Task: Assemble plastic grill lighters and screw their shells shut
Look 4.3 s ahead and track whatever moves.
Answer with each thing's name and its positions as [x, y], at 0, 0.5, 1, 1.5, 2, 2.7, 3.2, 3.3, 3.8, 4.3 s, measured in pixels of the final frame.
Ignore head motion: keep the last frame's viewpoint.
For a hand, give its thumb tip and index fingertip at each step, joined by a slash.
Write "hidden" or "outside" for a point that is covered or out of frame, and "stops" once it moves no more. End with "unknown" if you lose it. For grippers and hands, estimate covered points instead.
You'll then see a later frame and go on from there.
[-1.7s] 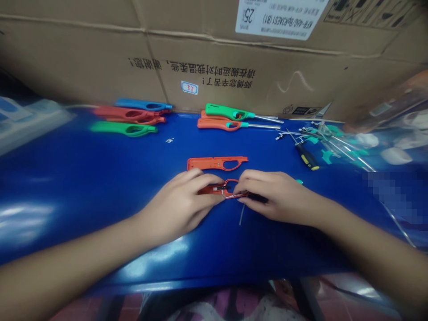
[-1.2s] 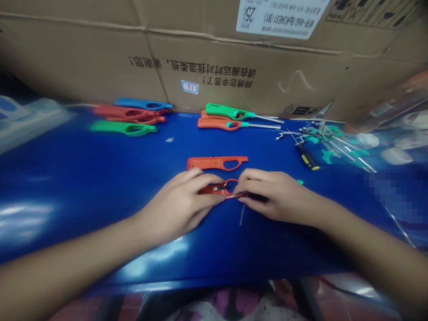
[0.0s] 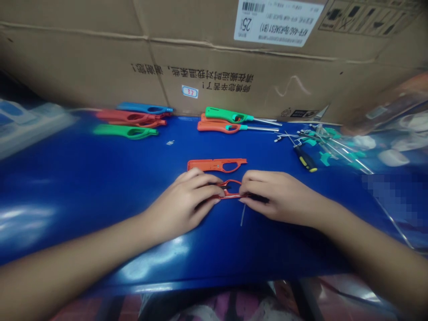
teal plastic trigger: hidden hidden hidden hidden [317, 137] [262, 163] [255, 159] [254, 167] [252, 167] [233, 186]
left hand: [218, 199]/[227, 196] [212, 199]/[224, 195] [210, 200]/[225, 193] [210, 200]/[227, 193] [211, 200]/[228, 193] [211, 197]/[226, 191] [212, 198]/[227, 190] [212, 198]/[227, 185] [213, 197]/[224, 183] [213, 199]/[222, 188]
right hand: [244, 199]/[243, 200] [262, 161]/[259, 160] [309, 143]/[309, 138] [308, 146]/[309, 136] [305, 142]/[307, 139] [263, 167]/[254, 159] [259, 162]/[265, 174] [257, 164]/[264, 175] [261, 171]/[262, 172] [244, 191]/[246, 193]

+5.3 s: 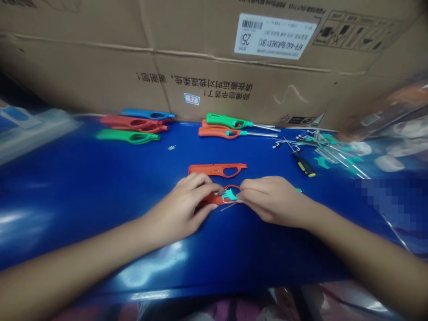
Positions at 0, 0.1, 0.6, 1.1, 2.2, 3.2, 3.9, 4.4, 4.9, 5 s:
left hand: [215, 203]/[226, 193] [215, 203]/[226, 193] [215, 203]/[225, 192] [214, 203]/[231, 188] [213, 204]/[230, 196] [213, 203]/[227, 200] [213, 201]/[221, 194] [211, 200]/[218, 193] stops
right hand: [242, 200]/[241, 203] [242, 199]/[241, 203] [242, 200]/[240, 204] [238, 202]/[239, 201] [250, 202]/[245, 203] [253, 200]/[247, 202] [260, 179]/[260, 179] [303, 152]/[303, 142] [303, 151]/[304, 143] [308, 149]/[308, 141]

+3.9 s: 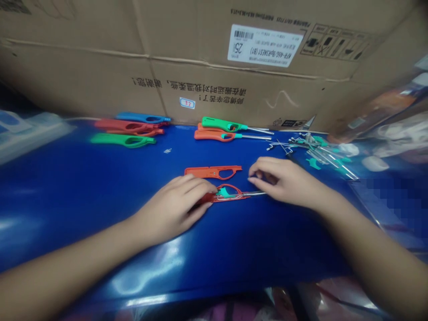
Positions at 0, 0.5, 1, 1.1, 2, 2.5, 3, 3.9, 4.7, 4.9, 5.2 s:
clear gas tank with valve: hidden hidden hidden hidden hidden [326, 147] [235, 189] [207, 191] stops
left hand: [209, 203]/[216, 196] [207, 202]/[213, 195] [205, 201]/[211, 196] [206, 201]/[211, 196] [206, 201]/[214, 194] [207, 201]/[217, 194] [217, 209]/[222, 178] [208, 193]/[217, 188] stops
right hand: [254, 181]/[254, 180] [295, 153]/[295, 145] [296, 153]/[297, 145] [300, 151]/[300, 143] [319, 157]/[317, 156] [319, 157]/[317, 155] [233, 193]/[229, 190] [229, 198]/[224, 198] [226, 194]/[224, 194] stops

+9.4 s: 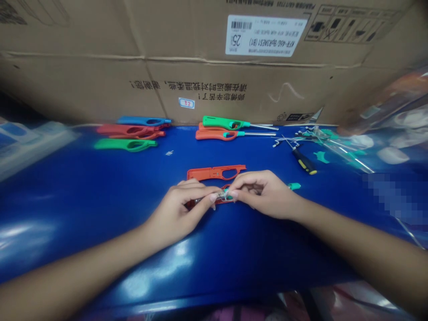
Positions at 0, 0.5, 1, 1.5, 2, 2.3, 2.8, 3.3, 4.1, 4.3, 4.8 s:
teal plastic trigger: [227, 192] [227, 192] [227, 192] [227, 192] [225, 196] hidden hidden hidden [238, 195] hidden hidden
left hand: [217, 197]/[227, 197] [218, 199]/[229, 195] [211, 197]/[224, 193] [211, 200]/[214, 198] [202, 200]/[210, 199] [200, 199]/[207, 201] [200, 197]/[207, 199] [212, 205]/[214, 202] [213, 205]/[216, 202] stops
right hand: [229, 194]/[228, 198] [229, 196]/[229, 200] [229, 193]/[224, 192] [232, 185]/[228, 188] [236, 200]/[218, 194] [235, 207]/[215, 204] [233, 211]/[215, 205] [231, 199]/[228, 201] [231, 196]/[230, 200] [232, 193]/[229, 197] [229, 194]/[228, 196]

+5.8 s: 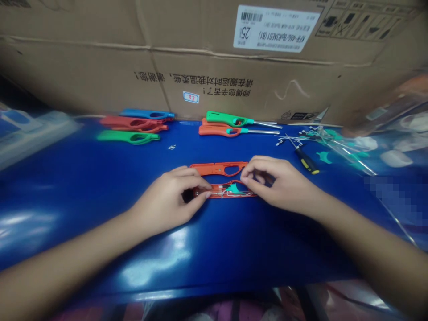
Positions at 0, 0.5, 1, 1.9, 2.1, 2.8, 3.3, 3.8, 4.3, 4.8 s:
left hand: [209, 193]/[213, 192] [212, 196]/[221, 191] [213, 196]/[220, 193] [213, 197]/[221, 193] [213, 197]/[222, 193] [215, 198]/[225, 194] [217, 199]/[225, 195] [215, 197]/[225, 192] [212, 195]/[218, 194] [213, 197]/[215, 192]
right hand: [244, 181]/[243, 183] [242, 195]/[243, 196] [241, 194]/[242, 196] [243, 195]/[233, 191] [234, 195]/[227, 192] [233, 191]/[231, 194] [232, 193]/[228, 193] [230, 191]/[230, 189] [231, 190]/[230, 190] [234, 189]/[231, 189]

